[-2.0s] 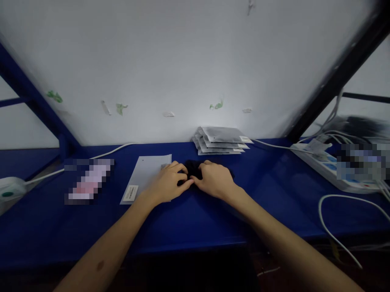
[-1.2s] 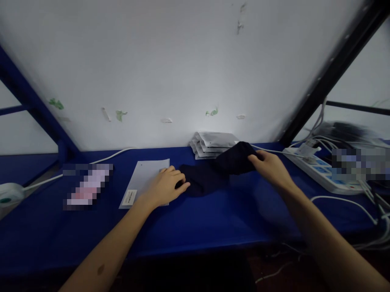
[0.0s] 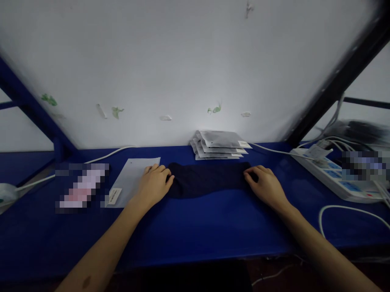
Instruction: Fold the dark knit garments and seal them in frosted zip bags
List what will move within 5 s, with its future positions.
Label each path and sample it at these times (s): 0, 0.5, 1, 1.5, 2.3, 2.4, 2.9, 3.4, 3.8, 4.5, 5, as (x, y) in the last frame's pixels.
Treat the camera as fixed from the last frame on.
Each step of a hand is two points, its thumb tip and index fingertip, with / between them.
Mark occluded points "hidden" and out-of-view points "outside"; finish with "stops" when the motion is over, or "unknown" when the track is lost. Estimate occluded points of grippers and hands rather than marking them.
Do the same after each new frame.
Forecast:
dark navy knit garment: (208, 178) (208, 178) (209, 176) (210, 175) (212, 197) (213, 197) (214, 201) (215, 208) (214, 211) (222, 206) (221, 201)
left hand: (173, 175)/(171, 178) (170, 170)/(170, 170) (163, 164)/(165, 165) (162, 163)/(164, 164) (160, 226)/(164, 214) (165, 233)/(170, 217) (164, 234)/(170, 227) (162, 246)/(169, 235) (161, 245)/(168, 240) (195, 191)/(195, 186) (196, 170)/(195, 162)
right hand: (245, 174)/(244, 174) (250, 163)/(249, 160) (255, 160)/(255, 161) (255, 160)/(255, 161) (282, 226)/(277, 217) (280, 229)/(272, 216) (283, 242)/(272, 224) (287, 252)/(276, 235) (287, 250)/(277, 232) (250, 187)/(245, 185) (247, 155)/(242, 151)

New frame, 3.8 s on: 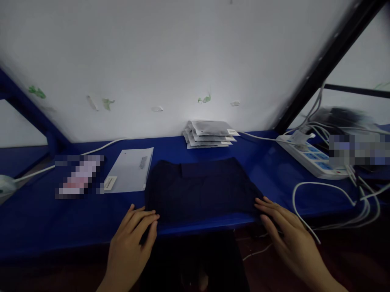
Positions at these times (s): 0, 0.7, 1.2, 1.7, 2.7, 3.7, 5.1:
dark navy knit garment: (201, 191) (210, 188) (209, 184) (204, 185) (207, 187) (203, 190) (206, 193)
left hand: (153, 222)/(160, 217) (185, 176)/(185, 172) (186, 157)/(185, 150) (185, 163)/(184, 157) (185, 163)/(183, 157) (176, 155)/(177, 154) (182, 165)/(182, 164)
right hand: (262, 219)/(255, 206) (235, 170)/(231, 170) (232, 141)/(229, 138) (221, 155)/(218, 155) (223, 156)/(222, 155) (228, 151)/(227, 151) (231, 149)/(223, 157)

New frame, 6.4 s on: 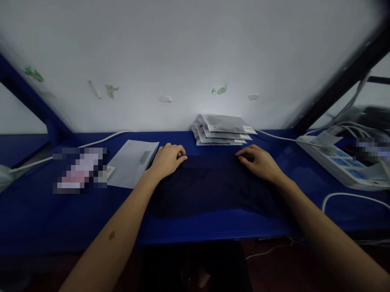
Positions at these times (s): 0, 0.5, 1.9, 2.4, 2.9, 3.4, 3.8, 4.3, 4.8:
dark navy knit garment: (213, 185) (210, 183) (204, 169) (199, 168) (200, 169) (201, 169) (202, 169) (200, 168) (206, 166)
left hand: (186, 157)/(185, 156) (185, 158)/(184, 154) (155, 154)/(156, 156) (160, 158)/(161, 159) (160, 159)/(161, 159) (162, 160)/(168, 158) (162, 159)/(167, 157) (223, 198)/(218, 184) (226, 198)/(217, 188)
right hand: (240, 158)/(236, 156) (240, 156)/(236, 155) (253, 152)/(250, 152) (237, 155)/(234, 155) (241, 154)/(238, 155) (242, 153)/(241, 152) (242, 153)/(240, 152) (244, 151)/(241, 150) (253, 143)/(249, 144)

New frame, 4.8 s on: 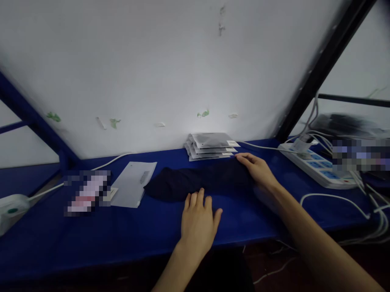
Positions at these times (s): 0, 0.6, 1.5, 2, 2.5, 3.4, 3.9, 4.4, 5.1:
dark navy knit garment: (200, 180) (188, 183) (209, 192) (223, 200) (224, 210) (183, 193) (179, 194) (177, 192) (175, 189)
frosted zip bag with white label: (132, 183) (132, 183) (132, 183) (131, 181) (168, 182) (175, 175) (170, 171) (167, 175) (163, 177)
left hand: (219, 209)/(211, 200) (224, 214)/(222, 209) (222, 218)/(221, 225) (150, 183)/(147, 180) (172, 195)/(176, 192) (167, 180)/(168, 185) (164, 190)/(164, 191) (164, 196)/(164, 200) (160, 200)/(161, 204)
right hand: (237, 157)/(235, 157) (189, 158)/(189, 158) (204, 178)/(198, 171) (223, 182)/(220, 179) (216, 192)/(208, 187) (181, 203)/(178, 203) (177, 192)/(169, 183) (173, 184)/(172, 181) (169, 212)/(163, 200)

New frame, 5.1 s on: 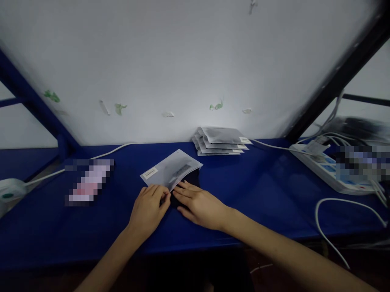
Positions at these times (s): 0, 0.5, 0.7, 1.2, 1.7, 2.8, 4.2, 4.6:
dark navy knit garment: (184, 183) (183, 181) (184, 180) (177, 187) (182, 172) (193, 172) hidden hidden
frosted zip bag with white label: (172, 170) (170, 169) (171, 170) (176, 170) (181, 171) (191, 170) (177, 173) (161, 174)
left hand: (168, 194)/(168, 198) (166, 194)/(167, 198) (168, 195)/(169, 199) (163, 191)/(161, 184) (160, 184)/(162, 176) (179, 193)/(180, 194) (182, 197)/(173, 184) (188, 198)/(179, 182)
right hand: (178, 207)/(170, 194) (177, 194)/(171, 189) (178, 190)/(174, 184) (192, 184)/(186, 173) (203, 181)/(195, 173) (187, 196)/(183, 192) (222, 167)/(220, 165) (221, 167)/(219, 168)

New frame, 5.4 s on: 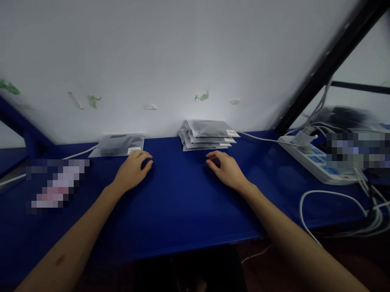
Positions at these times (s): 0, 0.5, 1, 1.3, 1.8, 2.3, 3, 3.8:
frosted zip bag with dark garment inside: (211, 128) (211, 128) (213, 129) (203, 133) (172, 169) (185, 204) (187, 199) (180, 188)
left hand: (151, 162)/(152, 158) (157, 168)/(158, 163) (158, 168)/(159, 164) (158, 168)/(159, 164) (167, 164)/(167, 152) (196, 198)/(193, 176) (196, 191)/(192, 172) (182, 176)/(182, 163)
right hand: (207, 161)/(206, 158) (209, 160)/(207, 157) (235, 141)/(241, 129) (225, 142)/(224, 137) (178, 190)/(178, 190) (195, 161)/(198, 166) (197, 172)/(200, 177) (202, 166)/(202, 170)

